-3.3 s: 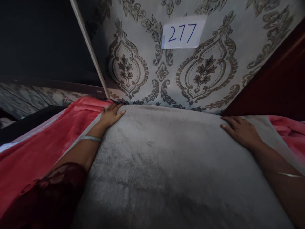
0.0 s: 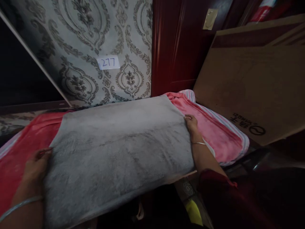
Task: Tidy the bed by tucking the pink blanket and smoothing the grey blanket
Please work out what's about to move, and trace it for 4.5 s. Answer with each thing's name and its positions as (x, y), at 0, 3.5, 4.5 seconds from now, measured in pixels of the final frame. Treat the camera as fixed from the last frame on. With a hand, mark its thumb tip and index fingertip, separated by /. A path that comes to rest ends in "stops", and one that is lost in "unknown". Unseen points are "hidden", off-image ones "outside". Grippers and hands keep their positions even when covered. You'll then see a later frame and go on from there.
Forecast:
grey fleece blanket: (125, 140) (127, 149) (127, 146)
left hand: (52, 150)/(53, 148) (70, 152)/(69, 146) (99, 146)/(102, 143)
right hand: (184, 117)/(184, 116) (175, 126)/(173, 120) (162, 128)/(159, 126)

